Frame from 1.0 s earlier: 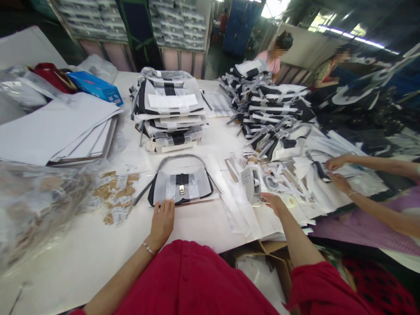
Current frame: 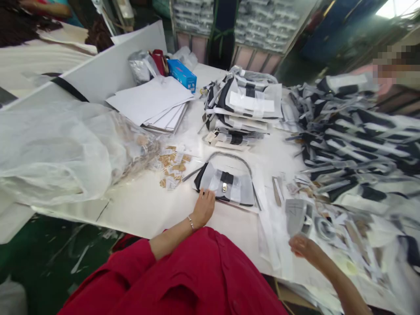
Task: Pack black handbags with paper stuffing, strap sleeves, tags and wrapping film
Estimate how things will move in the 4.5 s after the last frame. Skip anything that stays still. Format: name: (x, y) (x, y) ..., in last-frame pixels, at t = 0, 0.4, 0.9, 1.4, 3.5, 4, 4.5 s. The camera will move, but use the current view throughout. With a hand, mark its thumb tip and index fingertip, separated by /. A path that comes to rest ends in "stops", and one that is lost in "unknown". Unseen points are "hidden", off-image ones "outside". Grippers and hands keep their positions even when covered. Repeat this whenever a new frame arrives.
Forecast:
black handbag in white wrap with gold clasp: (225, 185) (225, 185) (225, 185) (225, 185) hidden (223, 198) (227, 201)
piece of clear tape: (255, 220) (216, 191) (210, 186) (212, 188) hidden hidden hidden
brown and white hang tag with string: hidden hidden hidden hidden hidden (164, 174) (190, 184)
left hand: (211, 202)/(215, 193) (211, 201)/(215, 193) (212, 202)/(216, 193) (212, 201)/(216, 193) (176, 180)/(175, 179) (171, 168)/(169, 175) (192, 171)/(194, 178)

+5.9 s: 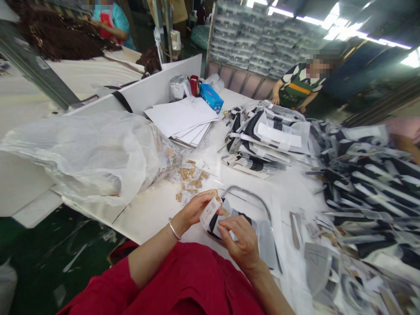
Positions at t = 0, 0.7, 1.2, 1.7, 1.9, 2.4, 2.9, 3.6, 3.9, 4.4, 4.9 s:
black handbag in white wrap with gold clasp: (245, 231) (245, 231) (245, 231) (245, 231) (245, 231) (240, 237) (238, 234) (230, 230) stops
brown and white hang tag with string: (211, 213) (211, 223) (231, 235) (235, 231) (232, 229) (239, 218) (230, 202) (227, 204) (226, 201) (225, 200) (224, 197)
left hand: (215, 197)/(213, 202) (219, 208)/(216, 213) (237, 251)/(238, 242) (237, 233)/(235, 234) (234, 229)/(239, 226) (221, 194)/(223, 194) (222, 194)/(221, 199) (218, 190)/(217, 195) (221, 201)/(221, 197) (221, 199)/(221, 201) (221, 198)/(221, 201)
right hand: (222, 226)/(219, 226) (224, 217)/(223, 219) (233, 225)/(233, 235) (238, 221)/(238, 231) (241, 208)/(238, 208) (228, 199)/(228, 198) (226, 198)/(224, 199) (228, 205)/(226, 207) (225, 196)/(224, 201) (223, 205)/(224, 206) (226, 200)/(226, 196)

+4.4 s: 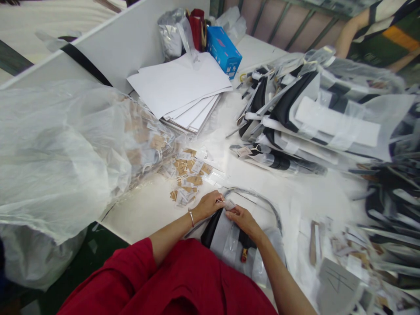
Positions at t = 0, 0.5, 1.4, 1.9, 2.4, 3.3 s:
brown and white hang tag with string: (229, 206) (228, 202) (224, 200) (218, 203) (219, 207) (203, 200)
left hand: (225, 204)/(224, 204) (225, 203)/(225, 205) (223, 205)/(222, 202) (219, 203)/(219, 203) (215, 220)/(222, 216) (201, 200)/(202, 200)
right hand: (226, 213)/(227, 212) (229, 209)/(232, 200) unknown

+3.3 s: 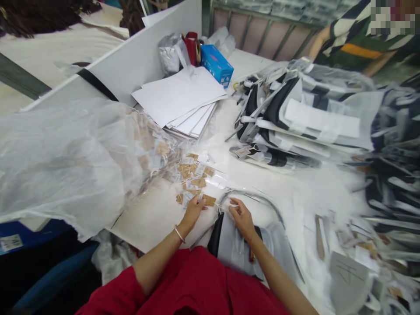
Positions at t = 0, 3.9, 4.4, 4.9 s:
black handbag in white wrap with gold clasp: (248, 251) (248, 251) (243, 265) (240, 258)
brown and white hang tag with string: (208, 200) (205, 211) stops
coiled strap in clear sleeve: hidden (419, 303) (242, 217) (237, 219)
right hand: (231, 207)/(230, 200) outside/(416, 311) (251, 230)/(247, 226) (240, 215)/(241, 210)

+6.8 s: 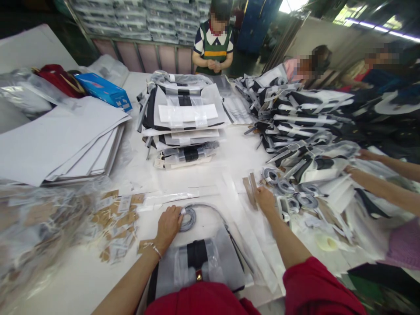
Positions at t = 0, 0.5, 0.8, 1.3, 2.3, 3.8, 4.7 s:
coiled strap in clear sleeve: (187, 218) (187, 221) (185, 224) (188, 224) (181, 231) (184, 216) (187, 227)
brown paper strip: (254, 186) (216, 230) (197, 233) (194, 237) (188, 226) (183, 201) (186, 214)
left hand: (180, 215)/(181, 212) (179, 220)/(181, 214) (179, 222)/(181, 215) (179, 222)/(182, 216) (179, 222)/(182, 216) (181, 199)/(183, 203) (186, 222)/(184, 211)
right hand: (258, 191)/(256, 194) (212, 229)/(211, 225) (193, 240)/(195, 244) (193, 237)/(191, 244) (184, 213)/(183, 219) (183, 207)/(185, 207) (189, 214)/(193, 218)

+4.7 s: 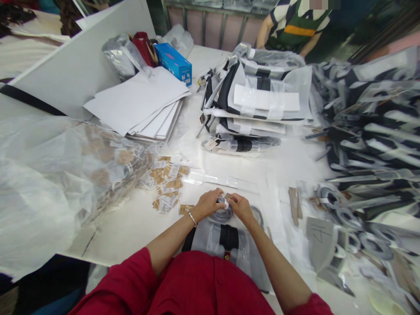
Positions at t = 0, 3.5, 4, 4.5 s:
coiled strap in clear sleeve: (223, 210) hidden hidden (209, 244)

